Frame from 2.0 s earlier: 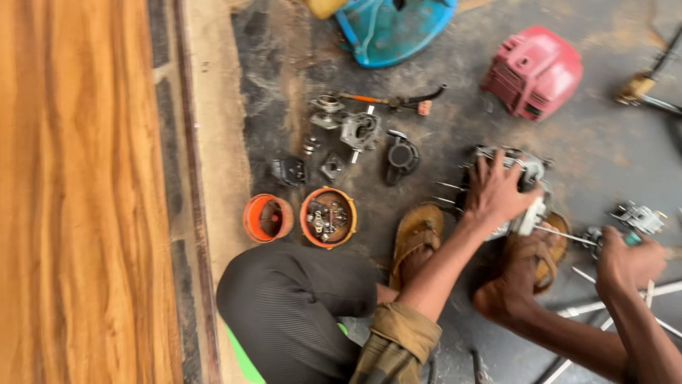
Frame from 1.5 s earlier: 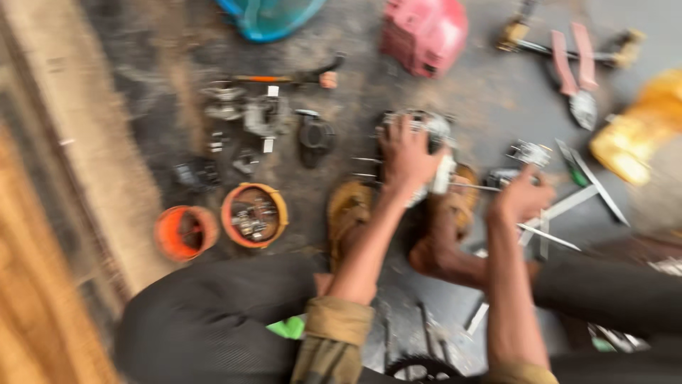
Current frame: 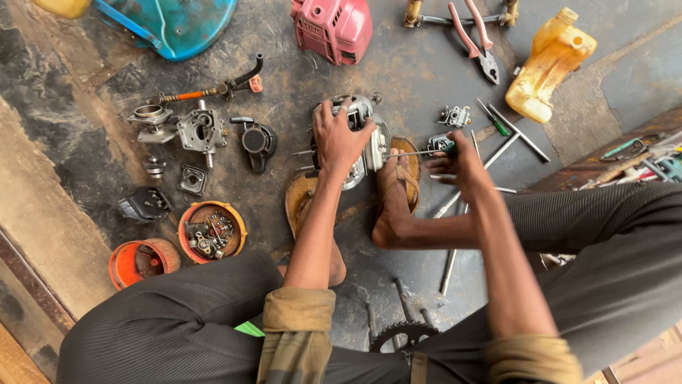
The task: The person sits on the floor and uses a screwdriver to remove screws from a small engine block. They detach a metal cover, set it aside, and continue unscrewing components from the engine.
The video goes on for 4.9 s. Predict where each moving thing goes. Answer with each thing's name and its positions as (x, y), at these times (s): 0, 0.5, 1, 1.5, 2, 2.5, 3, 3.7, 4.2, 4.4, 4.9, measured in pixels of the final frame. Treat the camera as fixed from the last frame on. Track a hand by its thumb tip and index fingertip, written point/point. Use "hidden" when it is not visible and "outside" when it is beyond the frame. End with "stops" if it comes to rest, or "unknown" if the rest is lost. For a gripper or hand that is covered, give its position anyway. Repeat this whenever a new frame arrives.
green-handled screwdriver: (435, 151) (436, 151) (434, 155) (430, 153) (437, 151) (439, 146) (437, 148) (439, 138) (437, 140) (442, 138) (435, 139)
small engine block: (344, 138) (345, 136) (345, 135) (346, 134) (348, 133) (348, 129) (352, 135) (349, 123) stops
left hand: (368, 122)/(345, 101) (373, 122)/(349, 99) (372, 121)/(348, 97) (381, 123)/(350, 97) (385, 137)/(351, 95) (389, 133)/(350, 87) (388, 135)/(355, 91) (391, 124)/(352, 76) stops
right hand: (452, 135)/(440, 145) (454, 160)/(449, 145) (449, 160)/(457, 143) (435, 154)/(450, 145) (446, 159)/(452, 148) (453, 158)/(457, 131) (448, 150)/(454, 131) (453, 129)/(448, 133) (449, 139)/(455, 131) (454, 141)/(463, 119) (449, 134)/(463, 120)

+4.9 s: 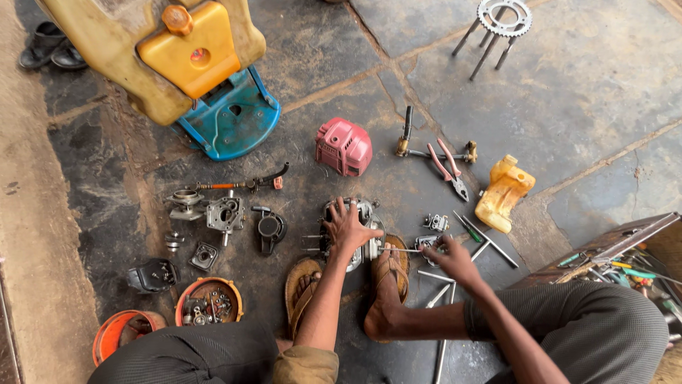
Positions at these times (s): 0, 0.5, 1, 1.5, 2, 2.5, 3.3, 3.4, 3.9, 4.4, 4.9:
right hand: (428, 247)/(438, 237) (429, 252)/(431, 247) (434, 261)/(437, 247) (440, 256)/(439, 241) (440, 250)/(441, 238) (442, 257)/(441, 246) (444, 245)/(438, 242) (448, 241)/(445, 234) (445, 248)/(439, 245) (441, 256)/(436, 248) (441, 254)/(439, 242)

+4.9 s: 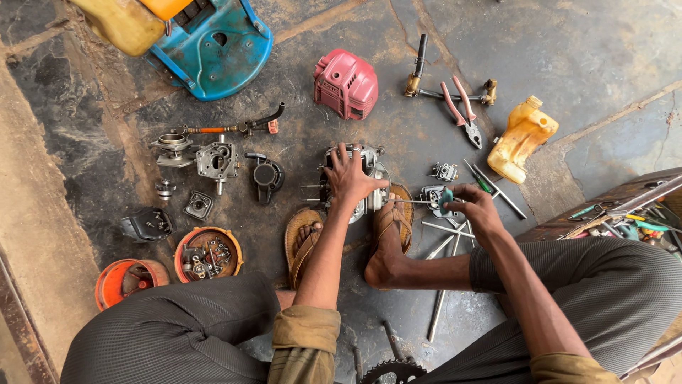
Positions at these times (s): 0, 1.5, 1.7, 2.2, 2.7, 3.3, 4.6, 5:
green-handled screwdriver: (432, 202) (432, 199) (432, 197) (432, 196) (432, 196) (439, 199) (448, 197) (462, 193)
right hand: (448, 207)/(447, 194) (453, 202)/(448, 199) (456, 199)/(453, 190) (452, 201)/(449, 187) (456, 200)/(451, 187) (458, 198)/(453, 186) (455, 192)/(449, 186) (473, 188)/(470, 179)

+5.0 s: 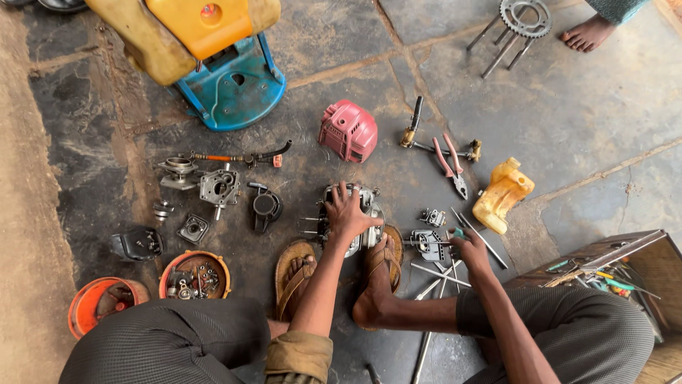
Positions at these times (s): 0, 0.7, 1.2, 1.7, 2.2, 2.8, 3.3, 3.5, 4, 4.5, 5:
green-handled screwdriver: (443, 242) (405, 279) stops
silver metal muffler cover: (372, 231) (372, 231) (370, 221) (372, 222) (372, 222) (378, 225) (395, 216) (392, 215) (392, 209) (403, 194) (409, 194)
left hand: (381, 224)/(354, 184) (379, 224)/(353, 182) (378, 224)/(353, 181) (378, 224)/(353, 183) (381, 222)/(355, 181) (380, 202)/(356, 183) (366, 191)/(353, 190) (360, 191)/(354, 189) (400, 211)/(387, 192) (395, 186)/(392, 179) (402, 185)/(397, 176)
right hand: (452, 240)/(449, 231) (377, 256)/(395, 219) (357, 240)/(367, 204) (362, 239)/(365, 206) (363, 238)/(366, 206) (372, 236)/(380, 204) (390, 231)/(392, 200) (383, 232)/(387, 198) (383, 234)/(390, 188) (418, 190)/(432, 164) (419, 189)/(425, 172)

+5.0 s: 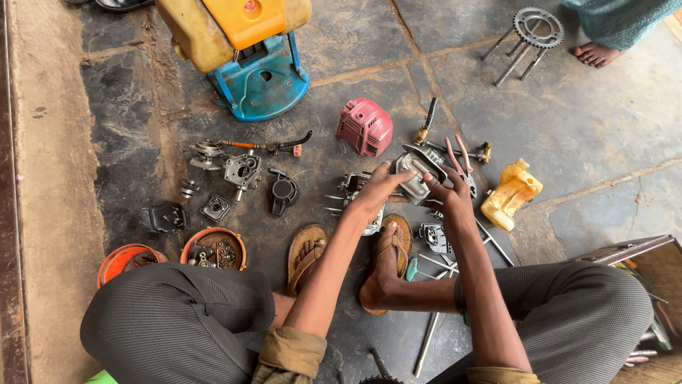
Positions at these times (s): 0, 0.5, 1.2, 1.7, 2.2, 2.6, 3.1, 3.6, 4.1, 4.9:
silver metal muffler cover: (418, 176) (411, 169) (435, 170) (489, 150) (527, 159) (527, 174) (505, 167) (499, 191) (485, 199) (442, 190)
left hand: (411, 173)/(408, 167) (408, 164)/(406, 162) (439, 167)/(430, 153) (481, 194)/(462, 124) (522, 214)/(511, 127) (528, 233)/(510, 132) (499, 227)/(486, 128) (475, 227)/(493, 153) (454, 172)/(486, 179) (450, 172)/(456, 171)
right hand: (427, 176)/(434, 164) (421, 177)/(432, 159) (451, 165)/(457, 172) (509, 154)/(502, 168) (584, 161)/(569, 170) (577, 169)/(564, 158) (560, 193)/(543, 197) (523, 208)/(531, 212) (489, 182)/(496, 163) (459, 170)/(458, 159)

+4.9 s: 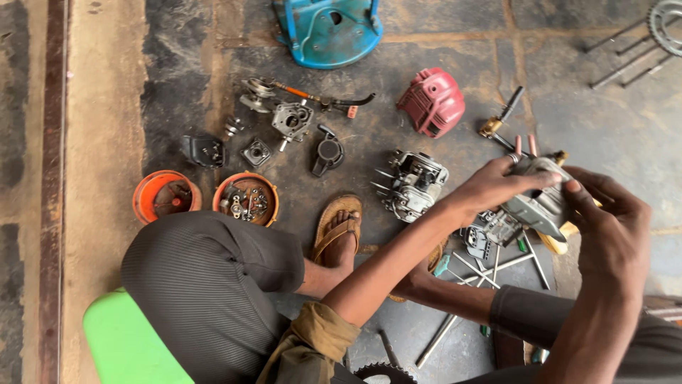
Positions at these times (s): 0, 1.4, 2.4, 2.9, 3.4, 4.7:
silver metal muffler cover: (536, 198) (376, 126) (372, 113) stops
left hand: (553, 180)/(555, 179) (379, 116)/(365, 113) (381, 99)/(372, 108) (444, 122)/(431, 133) (423, 194)/(420, 183) (390, 214)/(421, 180)
right hand: (568, 182)/(568, 169) (463, 166)/(464, 160) (489, 145)/(490, 142) (566, 148)/(571, 140) (524, 262)/(530, 248) (523, 259)/(528, 244)

